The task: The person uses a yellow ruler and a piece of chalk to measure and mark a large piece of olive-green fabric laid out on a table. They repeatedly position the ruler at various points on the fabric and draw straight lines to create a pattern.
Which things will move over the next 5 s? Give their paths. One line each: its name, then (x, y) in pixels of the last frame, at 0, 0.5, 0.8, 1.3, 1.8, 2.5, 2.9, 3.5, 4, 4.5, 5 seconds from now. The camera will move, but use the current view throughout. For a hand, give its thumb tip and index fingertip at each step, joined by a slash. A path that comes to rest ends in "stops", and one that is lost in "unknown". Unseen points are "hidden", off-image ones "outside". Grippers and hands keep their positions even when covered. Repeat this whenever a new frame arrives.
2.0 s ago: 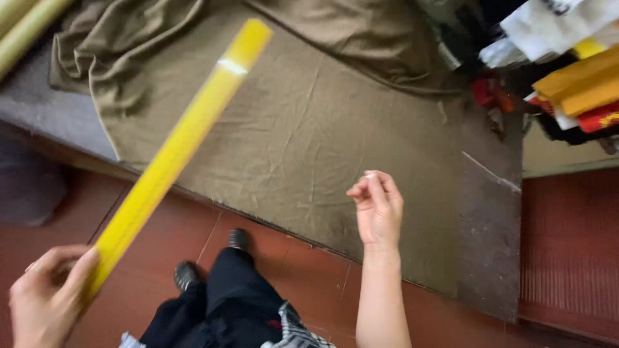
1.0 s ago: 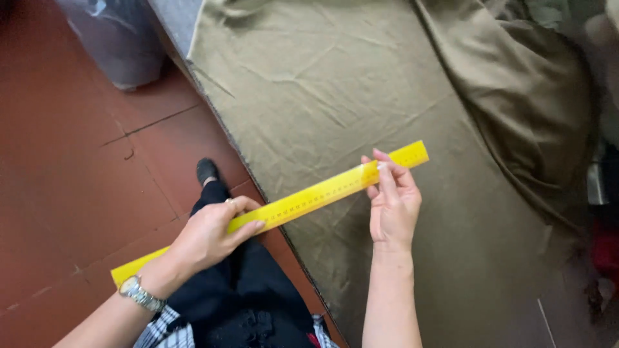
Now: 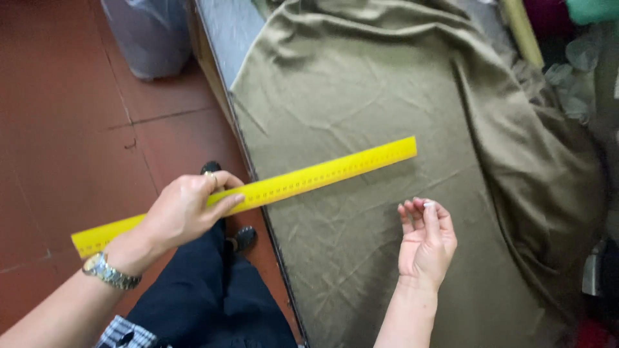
yellow ruler: (251, 195) (233, 155) (228, 150) (241, 166) (247, 186) (251, 181) (266, 92) (280, 91) (306, 96) (265, 174) (257, 187)
small white chalk: (428, 203) (429, 179) (431, 176) (432, 174) (431, 179) (396, 169) (331, 185) (301, 198) (294, 199) (310, 188) (355, 183)
left hand: (241, 199)/(242, 191) (229, 154)/(232, 149) (228, 146)/(233, 141) (231, 164)/(240, 158) (232, 186)/(241, 174) (232, 183)/(241, 171) (250, 155)/(230, 129) (254, 150)/(235, 132) (254, 147)/(235, 140) (241, 180)/(239, 174) (241, 188)/(249, 178)
right hand: (431, 207)/(429, 205) (430, 182)/(428, 179) (432, 179)/(430, 178) (434, 176)/(432, 176) (434, 181)/(430, 178) (399, 170)/(399, 169) (332, 184)/(330, 184) (302, 200)/(297, 203) (296, 200)/(291, 204) (309, 190)/(304, 192) (357, 182)/(353, 182)

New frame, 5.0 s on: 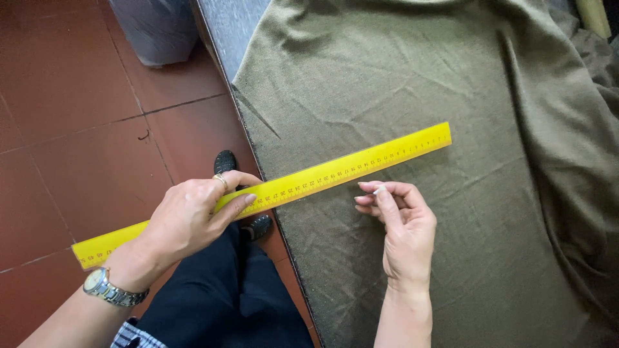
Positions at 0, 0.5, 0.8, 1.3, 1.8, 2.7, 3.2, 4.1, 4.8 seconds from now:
small white chalk: (379, 189) (392, 188) (393, 186) (400, 177) (395, 175) (392, 173) (392, 172) (400, 168) (414, 197)
left hand: (250, 197)/(258, 183) (248, 202)/(258, 185) (246, 202)/(258, 184) (246, 202)/(258, 185) (245, 202)/(256, 185) (273, 208)/(254, 192) (266, 203)/(258, 191) (265, 202)/(261, 191) (278, 203)/(276, 192)
right hand: (382, 188)/(377, 187) (395, 187)/(392, 185) (397, 185)/(392, 184) (403, 177)/(400, 176) (397, 177)/(396, 176) (395, 175)/(393, 174) (395, 173)/(393, 172) (401, 170)/(398, 168) (416, 200)/(414, 198)

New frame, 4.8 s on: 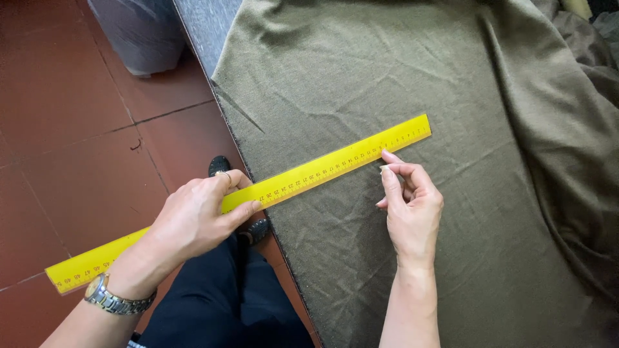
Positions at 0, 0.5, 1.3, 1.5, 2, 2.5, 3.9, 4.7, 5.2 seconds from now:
yellow ruler: (248, 200) (296, 161) (407, 347) outside outside outside outside stops
small white chalk: (384, 168) (501, 287) outside outside outside outside outside stops
olive-green fabric: (433, 164) (433, 164) (433, 164) (433, 164) outside (461, 339) (435, 317) (433, 325) (434, 328)
left hand: (254, 206)/(250, 196) (275, 215)/(260, 218) outside/(378, 328) outside outside outside outside outside outside
right hand: (386, 171)/(384, 169) (503, 292)/(497, 294) outside outside outside outside outside stops

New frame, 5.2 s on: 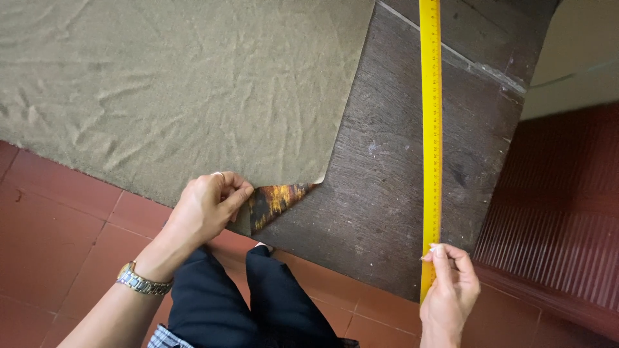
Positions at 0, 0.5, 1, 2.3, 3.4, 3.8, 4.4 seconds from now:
yellow ruler: (431, 126) (429, 129) (426, 130) outside (272, 230) (270, 247) (275, 251)
small white chalk: (435, 246) (433, 248) (431, 246) (152, 219) (364, 85) (349, 98) (347, 101)
olive-green fabric: (174, 77) (179, 81) (179, 85) (241, 146) stops
left hand: (248, 189)/(246, 202) (250, 192)/(248, 207) (253, 198)/(252, 211) (159, 226)/(160, 208) (255, 270)/(256, 273) (256, 281)/(257, 286) (259, 284)/(261, 290)
right hand: (439, 251)/(438, 246) (437, 250)/(436, 247) (435, 250)/(435, 247) (152, 221)/(161, 220) (366, 84)/(370, 86) (350, 99)/(351, 99) (347, 101)/(349, 100)

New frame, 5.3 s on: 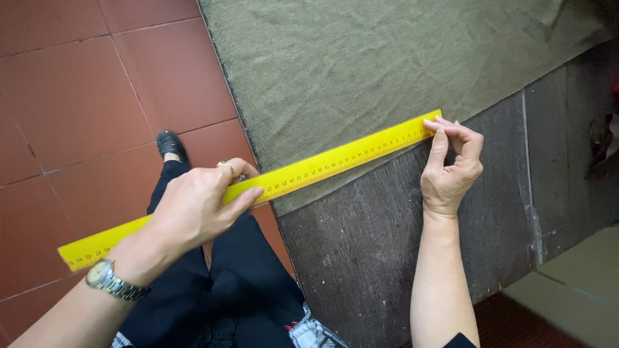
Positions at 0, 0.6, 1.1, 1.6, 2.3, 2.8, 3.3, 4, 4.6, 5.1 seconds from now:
yellow ruler: (259, 189) (251, 192) (257, 190) (258, 189) (258, 189) (259, 189) (259, 189) (320, 176) (340, 167) (343, 168)
small white chalk: (442, 127) (482, 132) (466, 128) (463, 127) (462, 126) (461, 126) (460, 126) (461, 131) (468, 121) (447, 118)
left hand: (257, 193)/(251, 182) (248, 193)/(247, 189) (257, 194)/(252, 187) (255, 193)/(251, 186) (256, 193)/(251, 186) (258, 194)/(252, 187) (255, 194)/(249, 183) (380, 135)/(388, 137) (402, 123)/(419, 129) (405, 124)/(421, 127)
right hand: (441, 131)/(442, 127) (483, 138)/(483, 139) (463, 134)/(466, 134) (461, 133)/(463, 132) (461, 132)/(462, 131) (461, 131)/(463, 132) (459, 128)/(460, 129) (460, 131)/(458, 132) (472, 121)/(467, 119) (451, 121)/(450, 123)

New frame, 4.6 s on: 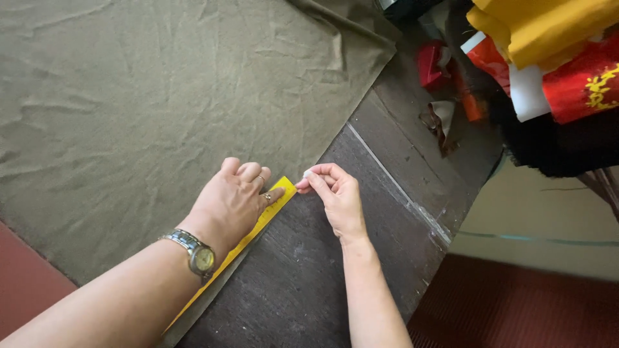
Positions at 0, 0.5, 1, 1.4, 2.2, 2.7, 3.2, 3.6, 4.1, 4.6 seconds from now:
yellow ruler: (218, 266) (220, 265) (218, 266) (217, 267) (215, 270) (202, 277) (173, 301) (115, 124) (192, 84) outside
small white chalk: (307, 174) (290, 178) (287, 177) (294, 182) (295, 185) (314, 228) (319, 223) (325, 214) (328, 214) (349, 215)
left hand: (255, 201)/(280, 193) (258, 200)/(280, 191) (257, 203)/(284, 190) (255, 202)/(284, 187) (255, 206)/(284, 187) (231, 240)/(244, 221) outside (174, 165)/(154, 162) (229, 116)/(214, 118) outside
right hand: (308, 173)/(306, 172) (294, 179)/(295, 181) (290, 178)/(293, 179) (295, 183)/(300, 185) (295, 189)/(301, 188) (314, 227)/(316, 229) (321, 224)/(325, 223) (329, 221)/(324, 215) (330, 221)/(330, 211) (352, 221)/(351, 215)

